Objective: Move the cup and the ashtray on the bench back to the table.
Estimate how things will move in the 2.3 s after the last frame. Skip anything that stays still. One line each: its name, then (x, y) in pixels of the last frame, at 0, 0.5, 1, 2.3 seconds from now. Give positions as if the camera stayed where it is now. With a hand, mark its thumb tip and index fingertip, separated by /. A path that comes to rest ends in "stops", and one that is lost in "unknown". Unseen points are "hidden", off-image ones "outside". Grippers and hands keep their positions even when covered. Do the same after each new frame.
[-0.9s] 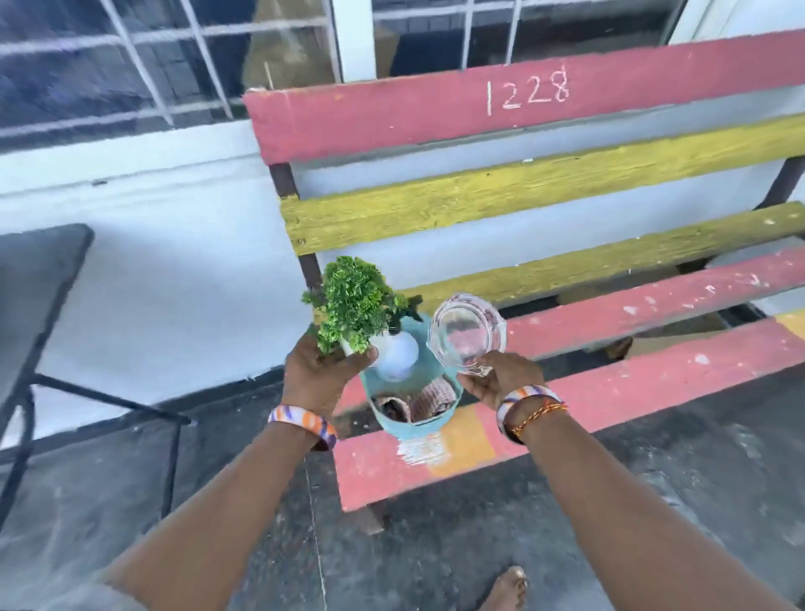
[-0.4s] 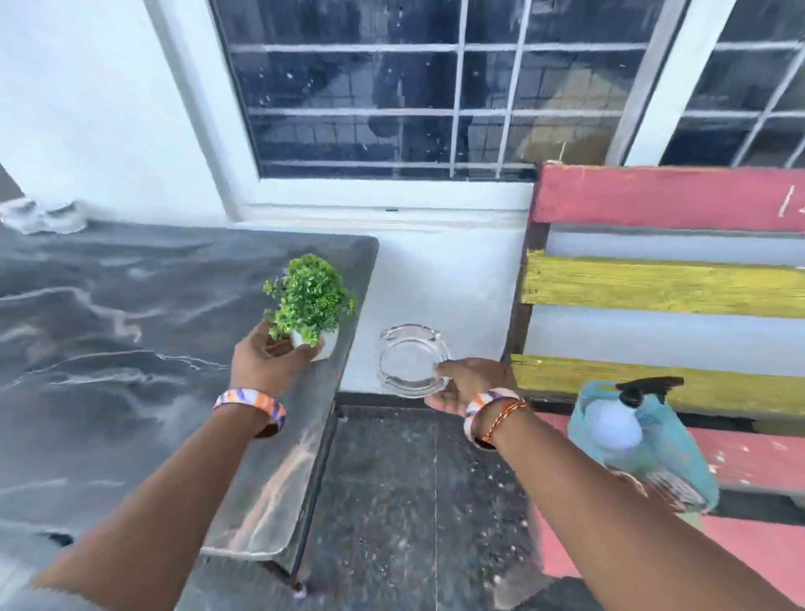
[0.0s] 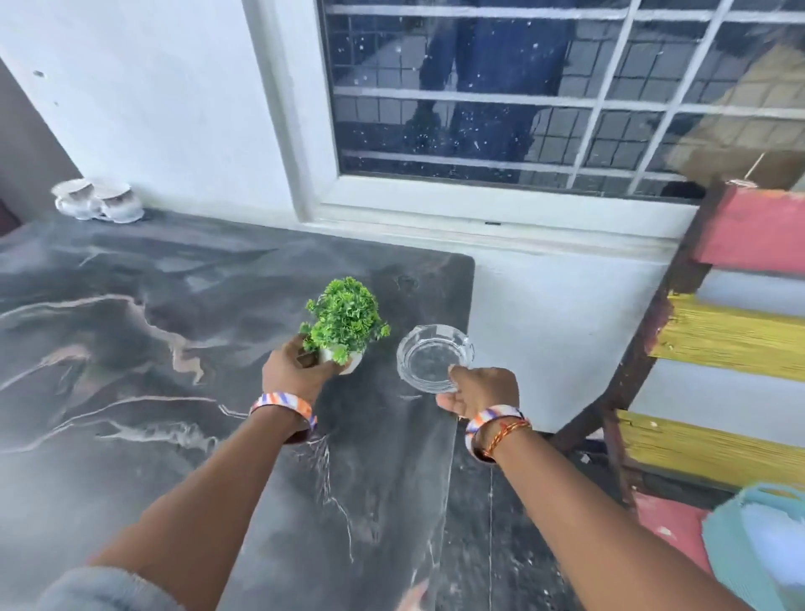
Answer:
small green plant in a white pot: (343, 324) (362, 249) (369, 235) (377, 226)
clear glass ashtray: (435, 358) (411, 281) (419, 260) (422, 253)
left hand: (355, 361)/(329, 340) (360, 277)/(350, 263) (369, 260)/(365, 249) (343, 251)/(322, 227)
right hand: (449, 370)/(457, 380) (404, 303)/(432, 278) (412, 278)/(419, 280) (413, 282)/(441, 259)

